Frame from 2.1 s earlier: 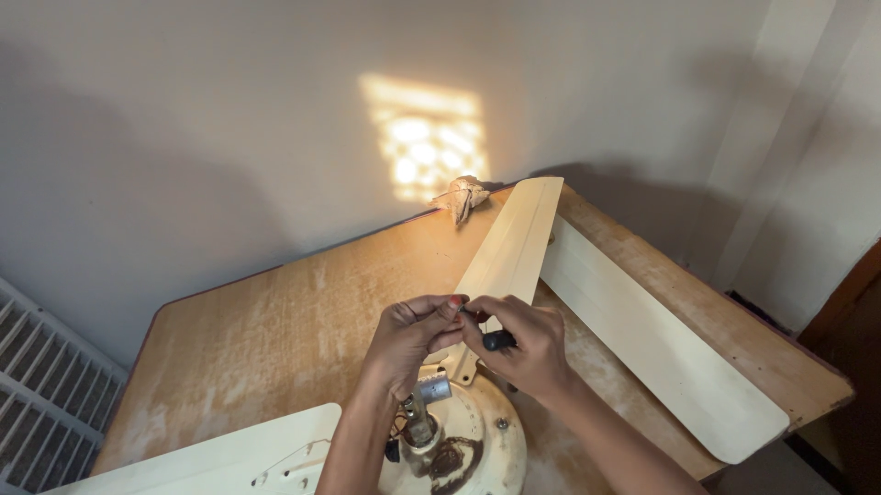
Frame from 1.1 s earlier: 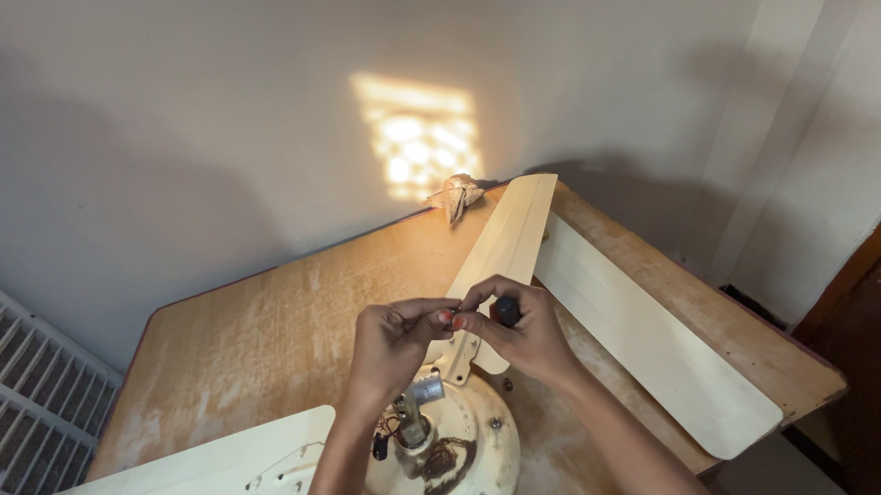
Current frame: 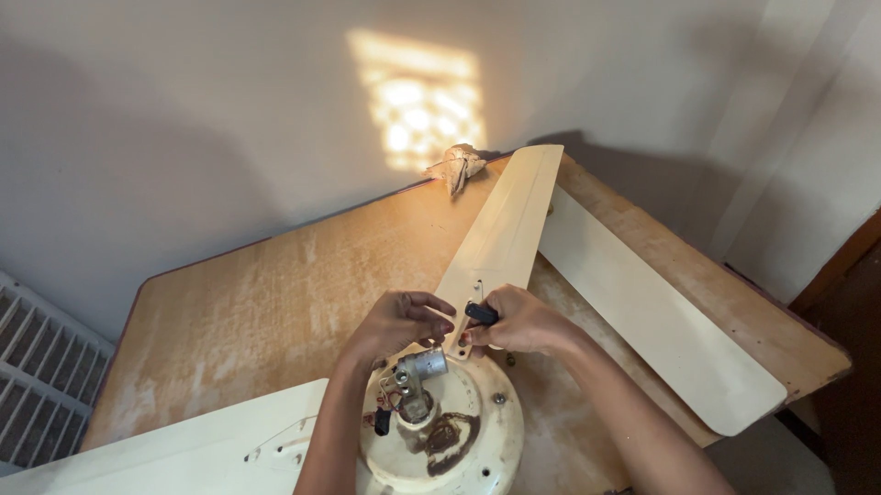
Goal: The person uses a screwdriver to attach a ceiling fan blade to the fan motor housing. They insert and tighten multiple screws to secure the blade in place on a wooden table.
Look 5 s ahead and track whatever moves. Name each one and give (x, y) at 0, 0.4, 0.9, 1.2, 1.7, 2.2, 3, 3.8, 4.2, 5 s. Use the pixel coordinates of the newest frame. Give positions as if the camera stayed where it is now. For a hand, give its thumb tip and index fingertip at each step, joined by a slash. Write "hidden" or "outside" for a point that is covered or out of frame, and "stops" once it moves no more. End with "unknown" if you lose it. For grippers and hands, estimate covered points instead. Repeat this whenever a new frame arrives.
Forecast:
black-handled screwdriver: (483, 315) (478, 319) (477, 316) (473, 316) (471, 313) (469, 318) (481, 309) (538, 263) stops
small metal screw: hidden hidden hidden hidden hidden hidden (449, 339) hidden hidden (445, 319)
left hand: (441, 331)/(451, 314) (449, 338)/(451, 335) (453, 331)/(446, 317) (454, 320)/(444, 301) (454, 335)/(425, 308) (456, 351)/(455, 332) (441, 346)/(441, 337) (423, 324)/(419, 326) (421, 323)/(416, 326) (441, 323)/(442, 315)
right hand: (466, 340)/(473, 343) (463, 343)/(472, 348) (467, 341)/(476, 345) (464, 340)/(476, 345) (476, 342)/(480, 346) (464, 344)/(477, 343) (472, 316)/(482, 314) (517, 282)/(549, 248) (521, 287)/(549, 267) (513, 276)/(536, 271)

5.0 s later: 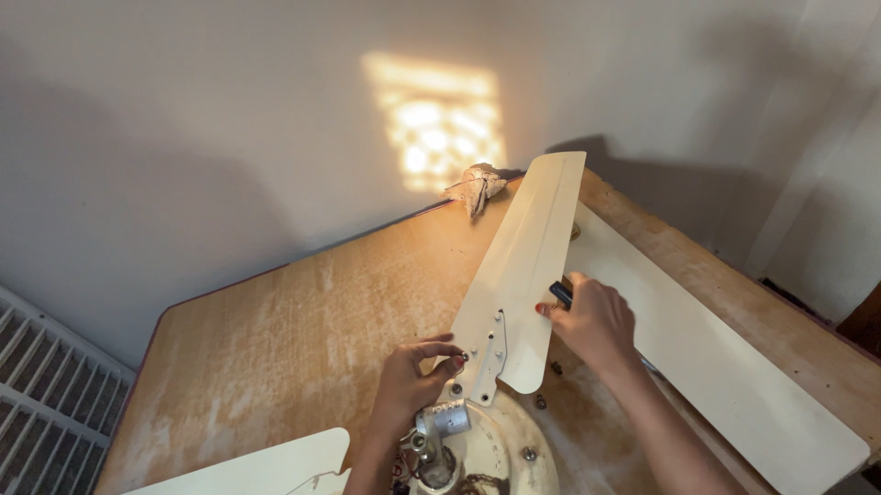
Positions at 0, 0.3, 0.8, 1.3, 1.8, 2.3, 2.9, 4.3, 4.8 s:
black-handled screwdriver: (564, 296) (520, 333) (506, 358) (506, 383) (491, 412) (490, 411) (498, 393) (500, 398) (502, 389)
left hand: (460, 362)/(460, 353) (462, 361)/(466, 352) (464, 358)/(471, 359) (467, 363)/(470, 357) (465, 376)/(472, 367) (465, 391)/(472, 382) (469, 397)/(476, 388) stops
right hand: (538, 309)/(563, 303) (488, 345)/(482, 335) (481, 365)/(465, 353) (506, 402)/(491, 383) (504, 403)/(499, 404) (501, 402)/(497, 405) (510, 400)/(509, 397) (501, 411)/(484, 401) (506, 403)/(499, 395)

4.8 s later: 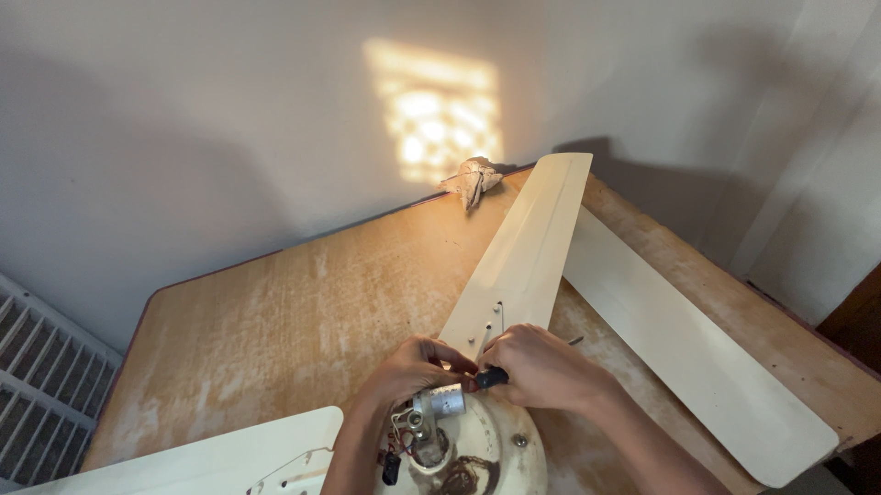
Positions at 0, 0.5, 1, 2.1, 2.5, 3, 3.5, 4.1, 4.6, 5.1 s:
black-handled screwdriver: (496, 375) (514, 327) (512, 302) (487, 316) (485, 318) (484, 320) (478, 327) stops
right hand: (499, 389)/(492, 381) (497, 353)/(486, 329) (500, 315)/(488, 279) (467, 331)/(486, 264) (466, 331)/(484, 267) (464, 330)/(483, 270) (482, 321)/(471, 268) (472, 323)/(472, 292) (475, 320)/(479, 287) (473, 324)/(477, 296)

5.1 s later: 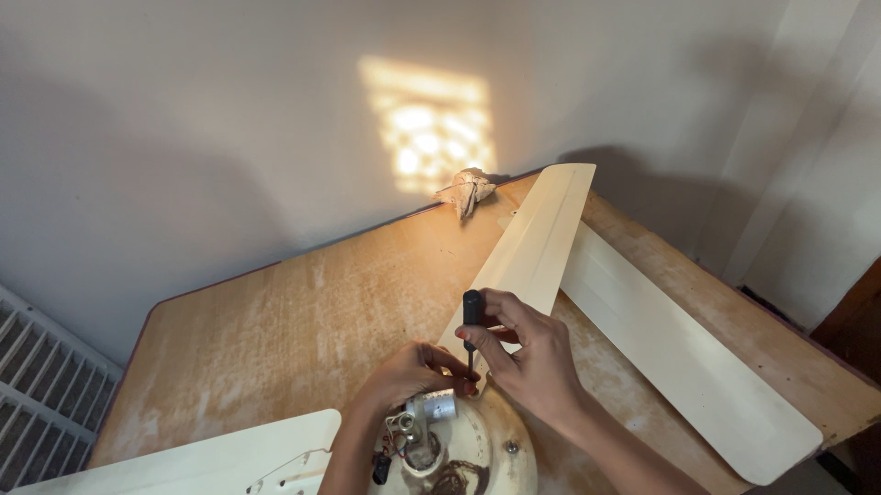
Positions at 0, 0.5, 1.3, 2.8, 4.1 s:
right hand: (466, 330)/(470, 303) (476, 342)/(464, 287) (461, 350)/(476, 302) (465, 339)/(470, 297) (461, 338)/(467, 295)

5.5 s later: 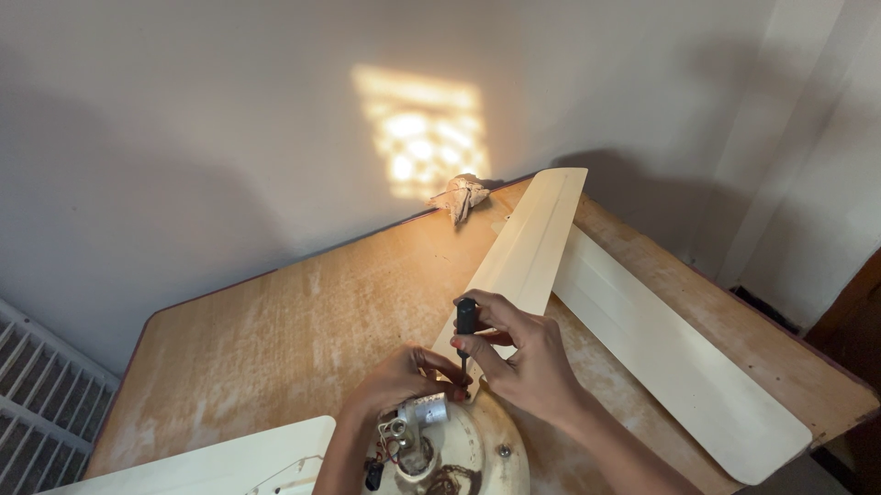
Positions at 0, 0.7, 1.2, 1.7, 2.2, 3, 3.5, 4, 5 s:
right hand: (460, 338)/(459, 297) (451, 349)/(469, 312) (447, 349)/(463, 311) (456, 342)/(473, 308) (452, 344)/(467, 294) (460, 330)/(463, 308) (468, 326)/(468, 294) (461, 330)/(471, 297) (464, 334)/(453, 293)

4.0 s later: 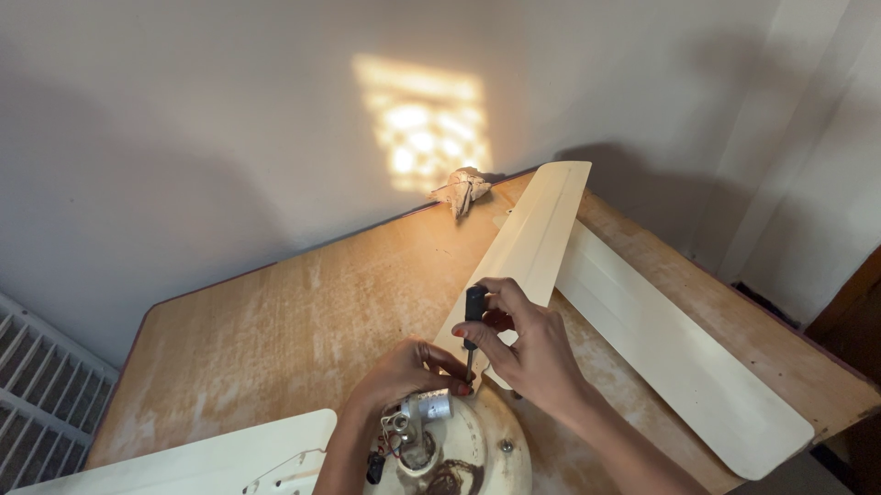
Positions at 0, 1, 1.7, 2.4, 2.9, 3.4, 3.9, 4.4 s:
right hand: (464, 326)/(474, 293) (467, 331)/(455, 289) (461, 331)/(454, 288) (456, 332)/(460, 297) (458, 331)/(462, 297) (470, 338)/(450, 294) (452, 349)/(449, 308) (465, 344)/(452, 311)

